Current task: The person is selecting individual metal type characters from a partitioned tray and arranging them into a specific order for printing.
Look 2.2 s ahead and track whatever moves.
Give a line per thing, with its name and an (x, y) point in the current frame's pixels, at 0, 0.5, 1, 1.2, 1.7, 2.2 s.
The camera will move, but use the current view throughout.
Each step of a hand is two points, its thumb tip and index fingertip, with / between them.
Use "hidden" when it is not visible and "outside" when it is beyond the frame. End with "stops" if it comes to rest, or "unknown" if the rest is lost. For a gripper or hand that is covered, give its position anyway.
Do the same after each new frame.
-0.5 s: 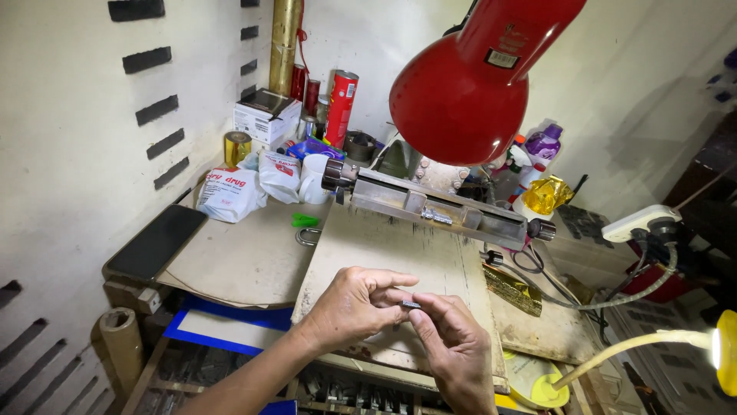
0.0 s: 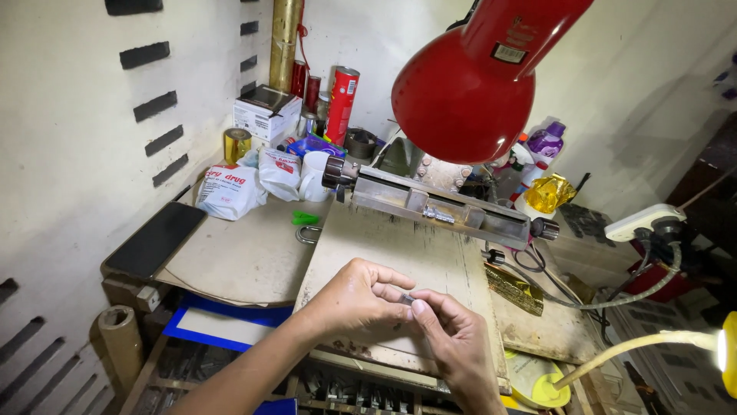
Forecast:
left hand: (417, 314)/(414, 286) (414, 308)/(421, 285) (407, 295)/(419, 281) (403, 287)/(417, 278) (404, 295)/(414, 274) (404, 300)/(410, 270)
right hand: (414, 308)/(404, 297) (417, 305)/(408, 292) (414, 297)/(408, 284) (414, 294)/(405, 280) (412, 297)/(407, 281) (409, 295)/(400, 288)

